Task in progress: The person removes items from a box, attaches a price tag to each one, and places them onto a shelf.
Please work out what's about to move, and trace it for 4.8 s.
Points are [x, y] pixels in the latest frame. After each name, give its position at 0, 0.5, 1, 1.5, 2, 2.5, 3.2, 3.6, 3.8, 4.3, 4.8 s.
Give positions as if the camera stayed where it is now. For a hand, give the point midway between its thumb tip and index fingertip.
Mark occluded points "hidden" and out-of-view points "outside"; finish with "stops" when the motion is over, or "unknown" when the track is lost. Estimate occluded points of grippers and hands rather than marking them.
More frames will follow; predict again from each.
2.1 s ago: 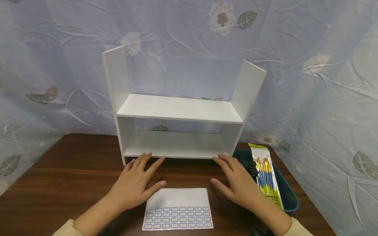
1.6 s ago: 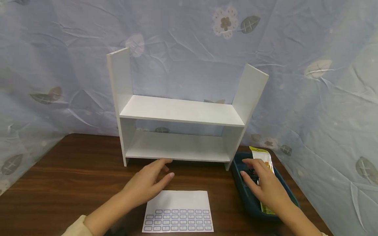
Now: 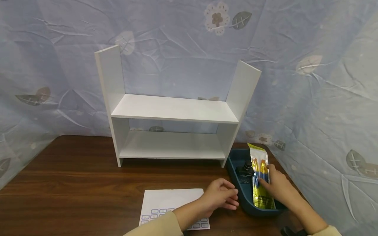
yellow pack of artist brushes: [261, 177] [261, 177] [262, 178] [262, 178] [263, 176] [265, 172] [274, 160] [267, 163] [258, 168] [236, 175] [220, 181]
left hand: [235, 188] [242, 190] [242, 190] [242, 190] [241, 190] [241, 190] [232, 185] [223, 185] [213, 186] [192, 190] [179, 194]
right hand: [262, 171] [262, 170] [264, 170] [262, 175] [263, 173] [266, 169] [275, 158] [268, 161] [260, 164] [239, 170] [223, 176]

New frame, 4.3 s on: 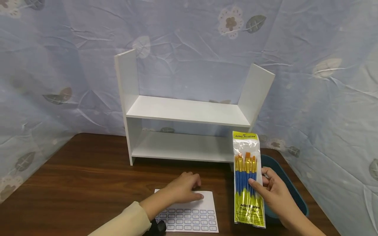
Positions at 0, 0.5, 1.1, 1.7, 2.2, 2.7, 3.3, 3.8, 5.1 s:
yellow pack of artist brushes: [247, 179] [231, 184] [220, 190] [212, 194] [205, 195] [199, 198] [196, 198] [195, 198] [195, 201]
white sheet of price labels: [185, 211] [185, 211] [185, 211] [183, 212] [172, 202] [157, 191] [149, 178] [153, 171] [175, 185]
small blue-bordered price sticker: [164, 210] [164, 210] [164, 212] [164, 213] [158, 209] [143, 200] [137, 191] [143, 187] [157, 198]
left hand: [201, 192] [188, 196] [187, 196] [185, 195] [173, 182] [158, 169] [149, 160] [149, 155] [176, 167]
right hand: [250, 175] [233, 179] [221, 184] [213, 187] [208, 190] [203, 193] [200, 194] [202, 192] [201, 176]

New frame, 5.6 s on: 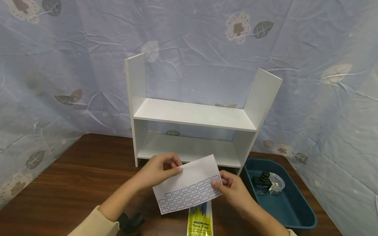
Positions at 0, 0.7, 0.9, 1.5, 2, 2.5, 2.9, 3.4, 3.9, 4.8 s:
white sheet of price labels: [188, 185] [201, 165] [202, 162] [194, 162] [198, 162] [198, 166] [198, 166] [197, 166] [197, 167] [187, 170]
small blue-bordered price sticker: [168, 195] [183, 167] [183, 164] [185, 164] [193, 165] [196, 167] [197, 167] [198, 168] [198, 169] [202, 167]
left hand: [181, 169] [181, 163] [185, 167] [186, 166] [194, 168] [198, 169] [198, 169] [197, 167] [194, 165] [180, 161]
right hand: [210, 179] [222, 167] [223, 166] [228, 160] [201, 165] [198, 167] [199, 169] [199, 169] [199, 169] [204, 169]

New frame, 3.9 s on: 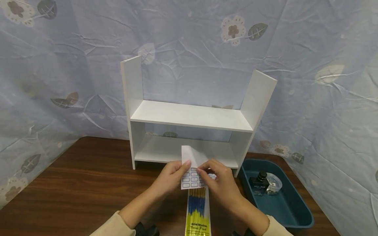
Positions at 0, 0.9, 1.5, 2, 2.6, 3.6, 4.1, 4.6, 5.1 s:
white sheet of price labels: [194, 168] [184, 171] [159, 186] [151, 191] [149, 194] stops
small blue-bordered price sticker: [196, 170] [199, 169] [201, 172] [203, 171] [205, 173] [204, 174] [203, 174] [202, 182] [200, 189]
left hand: [192, 166] [177, 162] [148, 172] [133, 182] [126, 187] [155, 176] [178, 180] [187, 190] [188, 189]
right hand: [196, 171] [202, 170] [204, 173] [205, 173] [207, 175] [207, 175] [206, 175] [205, 183] [202, 192]

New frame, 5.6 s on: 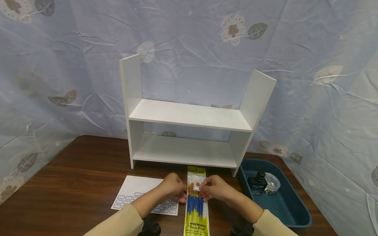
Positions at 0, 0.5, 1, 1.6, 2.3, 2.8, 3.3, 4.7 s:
left hand: [187, 190] [188, 193] [187, 193] [187, 193] [187, 194] [187, 194] [188, 192] [192, 197]
right hand: [199, 190] [198, 189] [198, 191] [197, 191] [197, 191] [199, 189] [202, 188] [207, 206]

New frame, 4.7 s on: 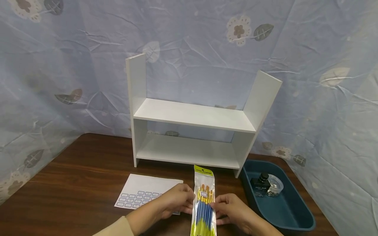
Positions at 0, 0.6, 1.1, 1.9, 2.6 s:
yellow pack of artist brushes: [204, 207] [206, 200] [205, 194] [205, 177] [205, 140]
small blue-bordered price sticker: [204, 194] [205, 188] [204, 180] [204, 160] [205, 127]
left hand: [195, 197] [199, 195] [198, 187] [197, 169] [197, 134]
right hand: [209, 206] [212, 198] [212, 189] [214, 170] [215, 139]

